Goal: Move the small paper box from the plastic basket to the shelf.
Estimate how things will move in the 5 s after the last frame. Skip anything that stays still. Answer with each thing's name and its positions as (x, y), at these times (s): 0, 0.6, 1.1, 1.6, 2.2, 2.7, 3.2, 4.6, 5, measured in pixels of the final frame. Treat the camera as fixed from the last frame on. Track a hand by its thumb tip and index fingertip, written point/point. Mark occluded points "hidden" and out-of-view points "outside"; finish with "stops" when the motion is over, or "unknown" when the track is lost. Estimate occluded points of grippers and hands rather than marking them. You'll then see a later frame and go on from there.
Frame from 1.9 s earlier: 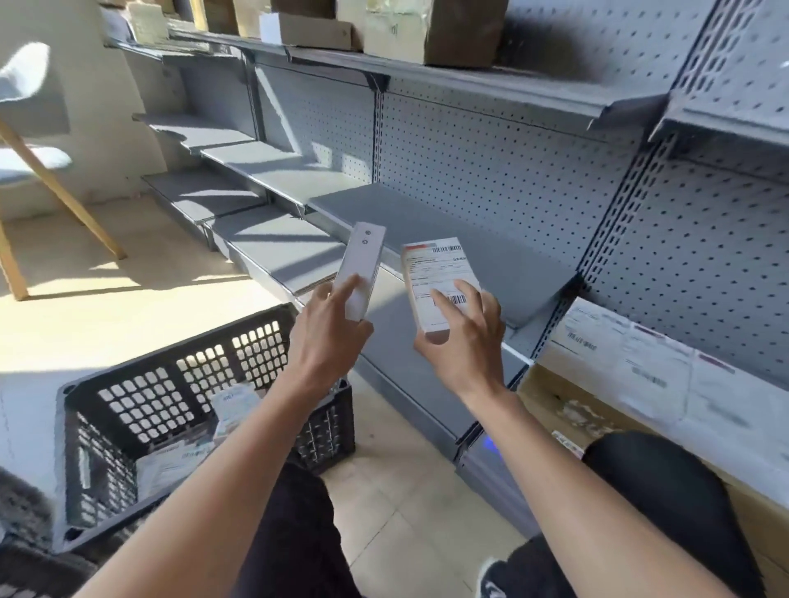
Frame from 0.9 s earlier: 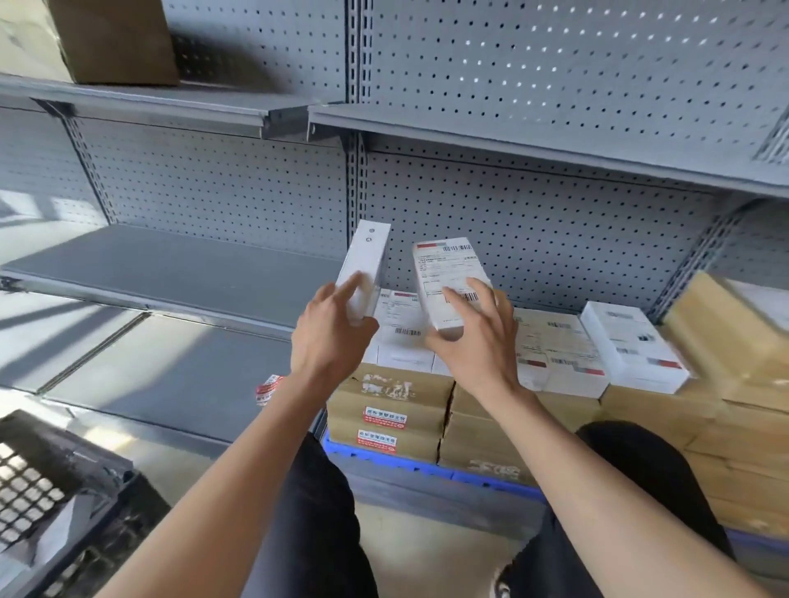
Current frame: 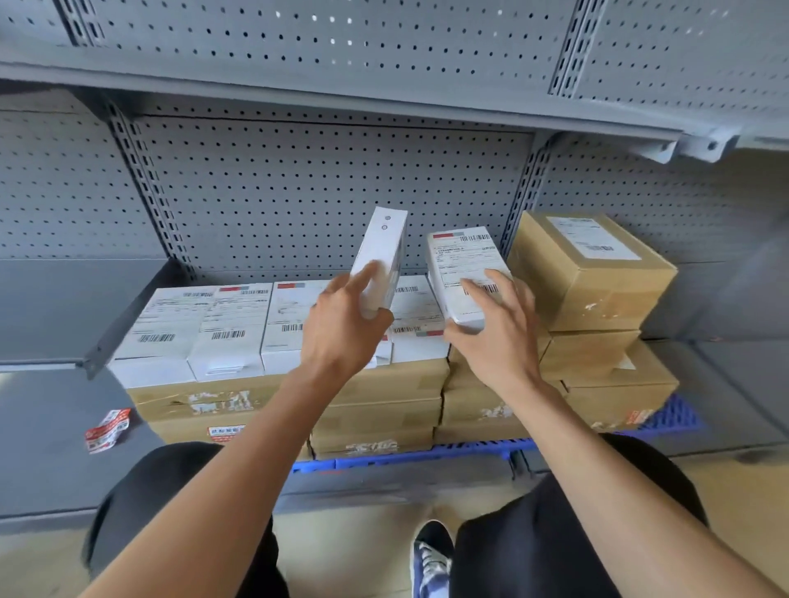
thick white box with shipping label: (380, 256) (443, 257) (457, 259) (457, 259) (450, 260) (449, 259) (446, 258) (528, 236) (550, 234)
white box with red-striped label: (469, 274) (532, 279) (534, 284) (536, 296) (525, 303) (521, 297) (519, 291) (523, 296) (523, 296)
left hand: (380, 316)/(384, 270) (441, 310)/(444, 264) (454, 309)/(458, 263) (455, 309)/(458, 263) (449, 309)/(450, 263) (448, 307)/(446, 261) (450, 306)/(445, 260) (525, 284)/(522, 236) (545, 278)/(544, 233)
right hand: (447, 323)/(465, 284) (521, 321)/(536, 287) (528, 328)/(542, 289) (536, 333)/(548, 298) (514, 338)/(530, 305) (512, 345)/(522, 290) (498, 336)/(518, 284) (569, 297)/(578, 256) (576, 288)/(603, 250)

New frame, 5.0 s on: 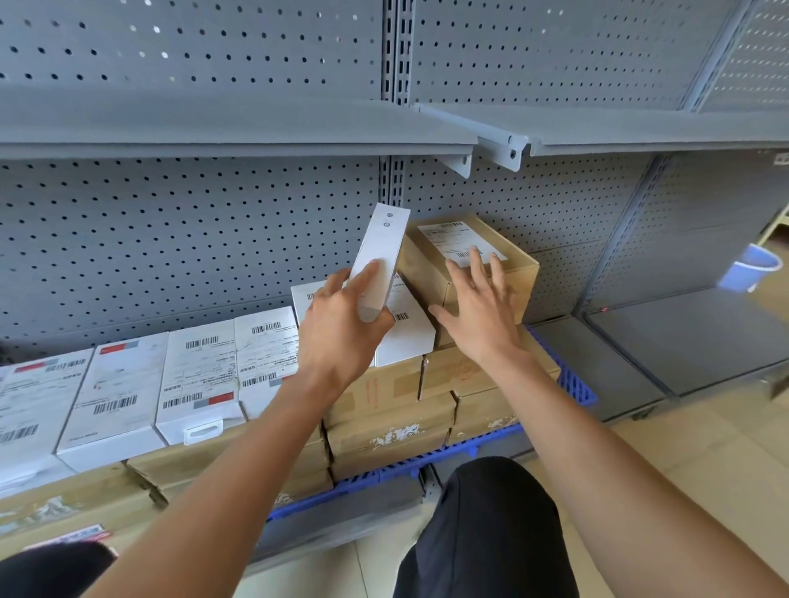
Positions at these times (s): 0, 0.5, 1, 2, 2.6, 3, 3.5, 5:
thick white box with shipping label: (381, 259) (370, 265) (364, 268) (264, 282) outside outside outside outside
left hand: (383, 307)/(376, 258) (373, 313)/(364, 265) (368, 314)/(358, 266) (262, 339)/(246, 287) outside outside outside outside
right hand: (433, 305)/(454, 261) (434, 296)/(444, 266) (432, 299)/(441, 270) (307, 329)/(301, 282) outside outside outside outside

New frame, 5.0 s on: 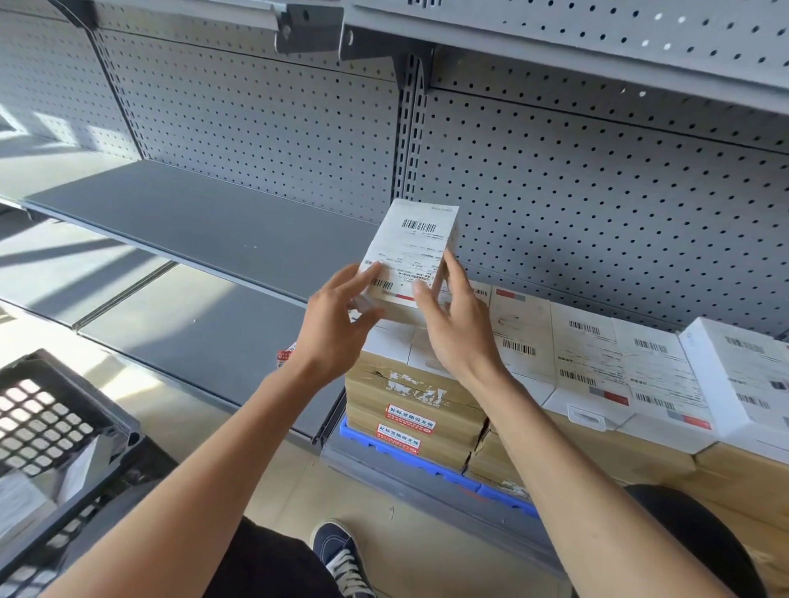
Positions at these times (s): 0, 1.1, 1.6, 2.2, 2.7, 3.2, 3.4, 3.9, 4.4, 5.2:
thick white box with shipping label: (409, 256) (391, 279) (391, 281) (382, 282) (356, 304) stops
left hand: (381, 309)/(381, 263) (339, 317)/(365, 283) (344, 311)/(366, 285) (320, 328)/(328, 296) (148, 390)/(148, 353) outside outside outside outside outside
right hand: (420, 280)/(440, 247) (405, 298)/(409, 279) (400, 308)/(406, 286) (390, 317)/(387, 294) (202, 368)/(200, 337) (4, 439)/outside outside outside outside (43, 513)/(45, 489)

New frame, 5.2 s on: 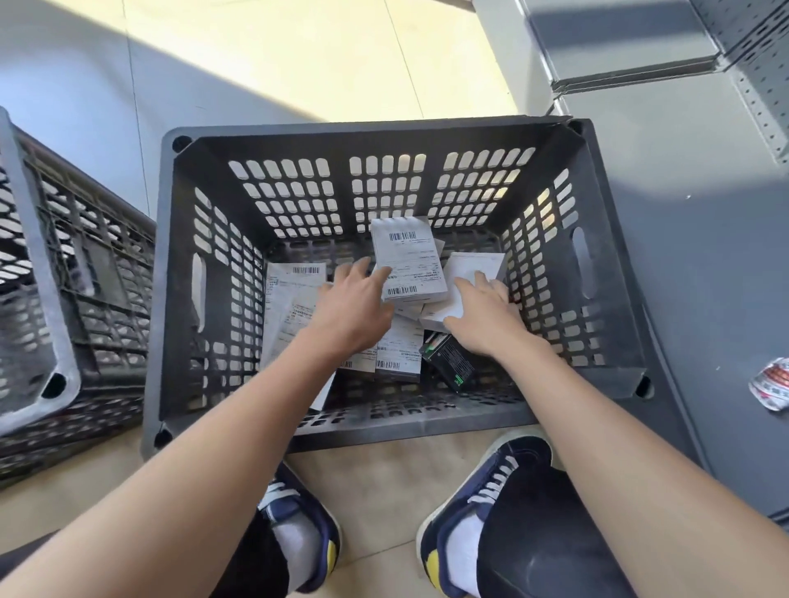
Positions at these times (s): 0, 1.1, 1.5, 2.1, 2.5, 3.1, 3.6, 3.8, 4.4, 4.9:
small white box with barcode label: (408, 259) (397, 259) (394, 258) (395, 248) (434, 227) outside hidden hidden hidden hidden
small white box with plain back: (465, 286) (468, 281) (471, 280) (491, 268) (568, 256) outside hidden hidden hidden hidden
left hand: (387, 301)/(386, 262) (411, 282)/(402, 252) (427, 294)/(403, 261) (422, 295)/(406, 254) (476, 315)/(458, 256) unknown
right hand: (453, 316)/(457, 284) (441, 303)/(463, 274) (434, 310)/(466, 270) (452, 301)/(480, 251) (512, 327)/(569, 243) unknown

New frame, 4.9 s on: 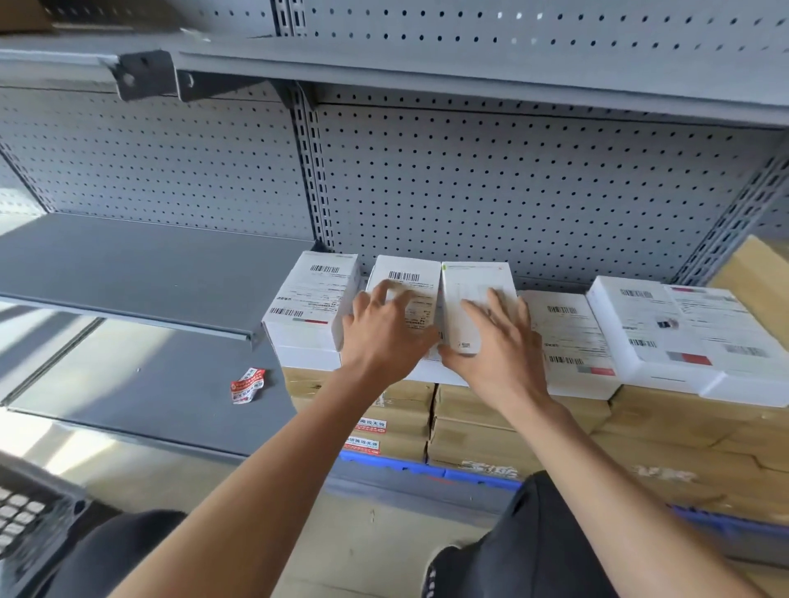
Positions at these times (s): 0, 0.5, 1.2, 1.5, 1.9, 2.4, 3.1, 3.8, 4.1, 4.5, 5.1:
small white box with barcode label: (402, 296) (403, 310) (387, 310) (387, 311) (387, 310) (381, 312) (384, 315) (378, 319) stops
small white box with plain back: (478, 306) (478, 318) (465, 312) (460, 301) (494, 305) (487, 306) (467, 318) (446, 321) (445, 321) (446, 321) (442, 314)
left hand: (437, 325)/(414, 293) (434, 332)/(408, 310) (417, 336)/(400, 316) (417, 338)/(408, 321) (415, 338)/(407, 325) (417, 336)/(413, 330) (397, 356)/(387, 319) (371, 347)/(370, 319) (371, 345)/(368, 319) (371, 346)/(367, 321) (367, 357)/(367, 322)
right hand: (440, 350)/(466, 304) (443, 361)/(464, 313) (442, 337)/(459, 306) (459, 319)/(455, 286) (517, 299)/(508, 289) (517, 310)/(521, 292) (436, 358)/(444, 320) (425, 355)/(423, 323) (420, 361)/(422, 324) stops

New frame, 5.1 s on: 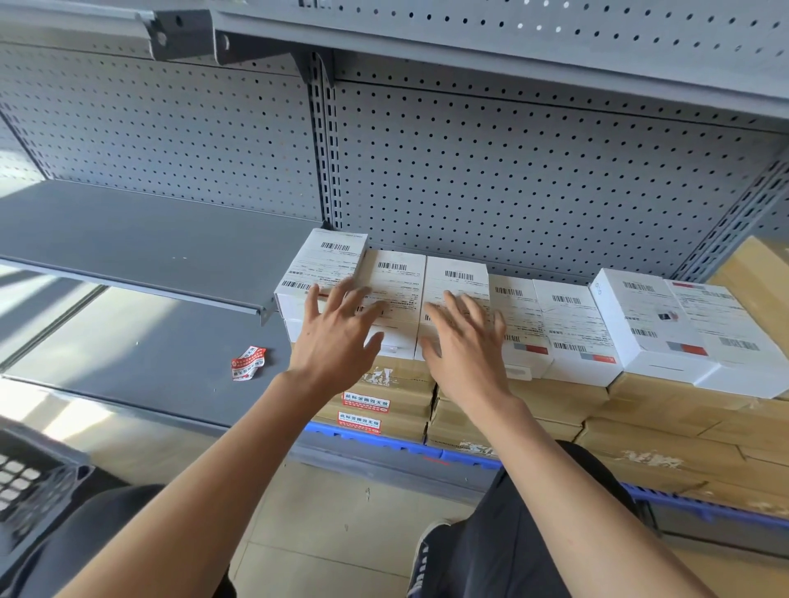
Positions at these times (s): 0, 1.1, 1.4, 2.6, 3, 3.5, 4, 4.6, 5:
left hand: (379, 334)/(379, 301) outside outside outside outside outside outside outside outside
right hand: (427, 343)/(431, 305) (21, 450)/(26, 417) outside outside outside outside outside outside outside

